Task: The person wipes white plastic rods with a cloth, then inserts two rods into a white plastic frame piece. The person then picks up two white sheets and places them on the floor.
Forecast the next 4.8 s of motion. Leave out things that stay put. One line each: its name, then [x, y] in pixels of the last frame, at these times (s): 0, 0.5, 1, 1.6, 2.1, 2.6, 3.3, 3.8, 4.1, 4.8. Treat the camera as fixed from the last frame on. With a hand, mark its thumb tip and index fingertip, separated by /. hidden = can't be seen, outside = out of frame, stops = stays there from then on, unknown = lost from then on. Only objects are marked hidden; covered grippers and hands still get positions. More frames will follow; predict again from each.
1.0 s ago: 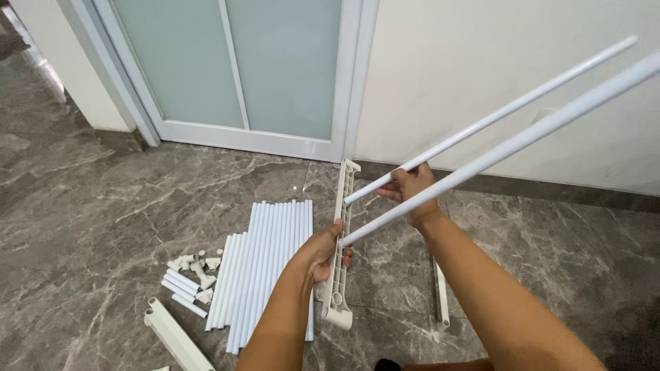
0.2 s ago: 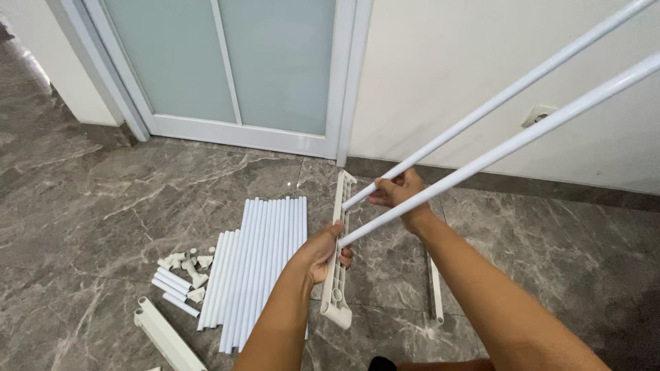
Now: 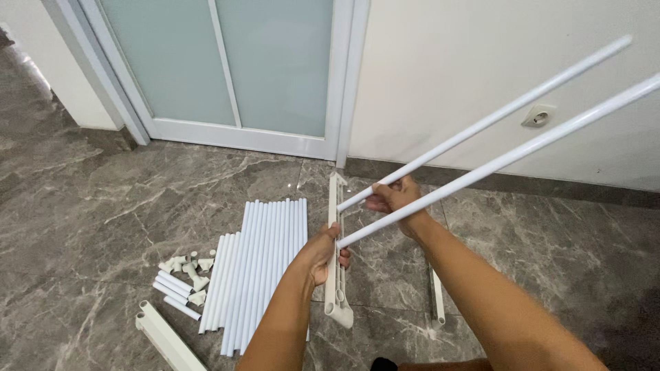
white plastic frame piece with two rods: [336, 244] [318, 241] [339, 247] [345, 252] [370, 270] [365, 284] [362, 277] stops
left hand: [336, 225]/[342, 226] [311, 222]/[314, 220] [335, 243]/[322, 230] [327, 249]/[325, 241] [309, 250]/[314, 241] [318, 252]/[322, 244] [319, 265]/[320, 259] [230, 295]/[236, 292] [148, 292]/[156, 292] outside
right hand: [377, 185]/[384, 181] [421, 186]/[412, 183] [414, 179]/[419, 176] [404, 195]/[407, 188] [393, 234]/[402, 225] [381, 258]/[391, 253] [349, 274]/[354, 277] [244, 295]/[243, 296] [146, 302]/[144, 304] outside

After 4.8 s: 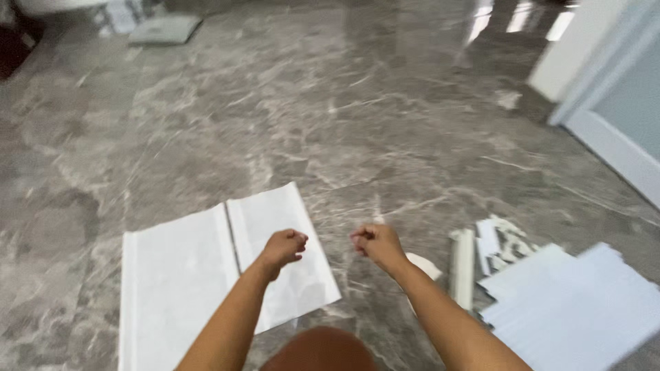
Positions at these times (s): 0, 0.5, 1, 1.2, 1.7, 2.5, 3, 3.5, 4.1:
wide white fabric sheet: [177, 289] [177, 289] [187, 279] [186, 269] [331, 113] hidden hidden outside outside
narrow white fabric sheet: [282, 253] [286, 249] [288, 238] [282, 237] [282, 237] hidden hidden hidden hidden
left hand: [303, 237]/[307, 240] [269, 281]/[266, 278] [246, 289]/[235, 287] [239, 262]/[232, 261] [386, 131]/[376, 128] outside unknown
right hand: [357, 238]/[353, 237] [334, 282]/[334, 276] [338, 273]/[339, 263] [329, 259]/[330, 252] [425, 144]/[411, 154] unknown

